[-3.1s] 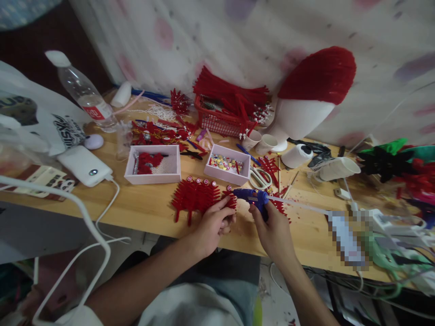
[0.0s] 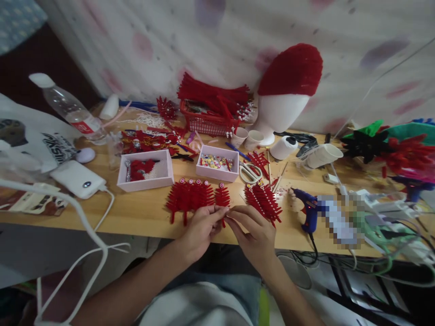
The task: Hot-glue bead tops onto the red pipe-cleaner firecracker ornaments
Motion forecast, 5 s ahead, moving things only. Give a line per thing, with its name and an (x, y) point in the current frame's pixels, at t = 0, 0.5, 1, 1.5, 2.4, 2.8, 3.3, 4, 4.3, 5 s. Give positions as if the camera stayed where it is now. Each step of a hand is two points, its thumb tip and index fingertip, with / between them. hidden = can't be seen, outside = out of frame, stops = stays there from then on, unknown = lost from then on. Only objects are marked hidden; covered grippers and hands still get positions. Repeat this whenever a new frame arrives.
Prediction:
left hand: (234, 208)/(227, 215) (226, 201)/(227, 201) (223, 216)/(223, 205) (223, 216)/(222, 205) (221, 216)/(222, 209) (222, 216)/(222, 208) (222, 216)/(222, 209) (223, 215)/(222, 210) (223, 215)/(222, 208) (222, 216)/(222, 205)
right hand: (232, 216)/(223, 214) (231, 202)/(224, 199) (225, 188)/(220, 188) (229, 191)/(221, 185) (227, 197)/(219, 188) (226, 198)/(220, 190) (225, 199)/(221, 191) (225, 199)/(222, 191) (226, 199)/(221, 188) (223, 184)/(219, 184)

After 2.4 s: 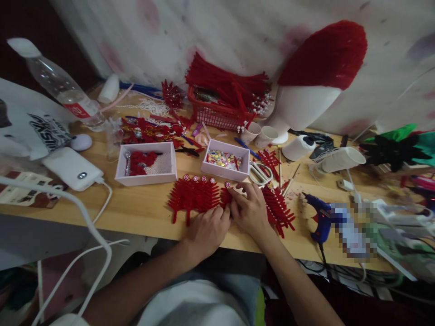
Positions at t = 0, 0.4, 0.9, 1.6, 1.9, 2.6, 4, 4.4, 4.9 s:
right hand: (234, 199)/(227, 189) (234, 200)/(227, 190) (232, 201)/(228, 192) (232, 201)/(229, 192) (233, 201)/(228, 189) (231, 184)/(227, 184) stops

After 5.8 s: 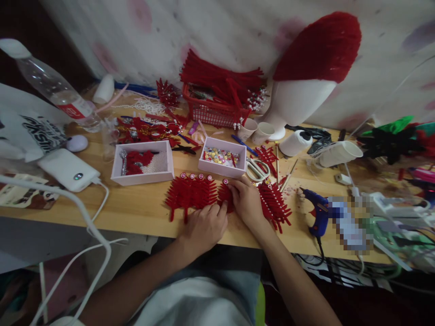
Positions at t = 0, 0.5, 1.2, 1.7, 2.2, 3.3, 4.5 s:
right hand: (232, 184)/(225, 187) (229, 185)/(226, 185) (232, 185)/(227, 186) (233, 184)/(228, 185) (231, 192)/(226, 191) (231, 197)/(224, 186) (231, 196)/(223, 187)

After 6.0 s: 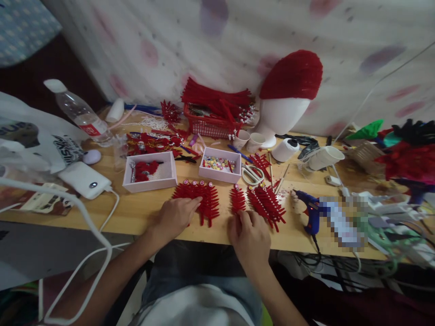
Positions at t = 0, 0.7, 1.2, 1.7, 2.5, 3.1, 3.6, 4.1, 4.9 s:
blue hot glue gun: (311, 206) (311, 206) (311, 206) (311, 206) (270, 204) (239, 199) stops
left hand: (197, 205)/(200, 199) (200, 196)/(201, 191) (197, 195)/(199, 191) (215, 216)/(212, 204) (216, 216)/(215, 205) stops
right hand: (234, 217)/(234, 216) (224, 229)/(218, 228) (220, 226)/(219, 230) (314, 222)/(330, 220) (269, 217)/(268, 215) (236, 207)/(237, 207) stops

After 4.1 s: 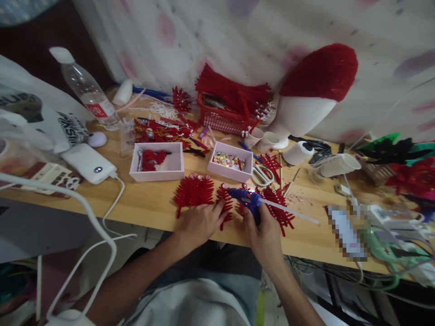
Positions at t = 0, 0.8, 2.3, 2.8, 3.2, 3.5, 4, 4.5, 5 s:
blue hot glue gun: (248, 199) (249, 200) (350, 217) (327, 213) stops
handful of small round beads: hidden hidden hidden (206, 226) (214, 220) (218, 221) (210, 225) hidden hidden
left hand: (224, 214)/(222, 205) (225, 214)/(222, 205) (206, 203)/(209, 202) (216, 214)/(220, 206) (218, 205)/(230, 203) (223, 206)/(235, 204) (221, 210)/(228, 208) (226, 214)/(226, 205) (226, 215)/(225, 207)
right hand: (246, 208)/(245, 207) (247, 210)/(246, 209) (334, 219)/(343, 218) (314, 215)/(321, 215) (346, 246)/(364, 247) (250, 229)/(244, 222) (236, 203)/(230, 203) (229, 187)/(226, 186) (228, 187)/(222, 187)

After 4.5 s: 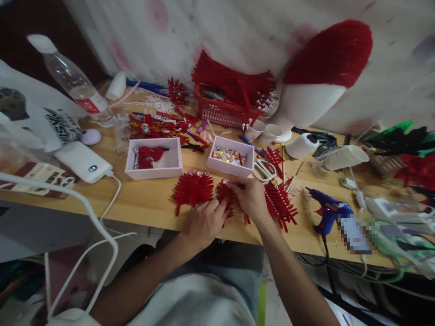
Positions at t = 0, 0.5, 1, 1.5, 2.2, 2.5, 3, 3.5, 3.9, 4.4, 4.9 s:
left hand: (227, 212)/(227, 202) (227, 212)/(226, 204) (227, 212)/(227, 204) (223, 213)/(225, 205) (224, 212)/(225, 205) (226, 211)/(225, 202) (224, 211)/(225, 204) (223, 212)/(224, 208) (222, 212)/(223, 211) (224, 212)/(224, 206) (224, 213)/(224, 200)
right hand: (230, 183)/(226, 183) (229, 183)/(223, 184) (234, 196)/(224, 189) (229, 200)/(224, 188) (229, 200)/(224, 189) (236, 198)/(228, 186) (232, 198)/(225, 187) (228, 201)/(223, 189) (227, 201)/(223, 189) (230, 201)/(224, 189) (253, 213)/(254, 210)

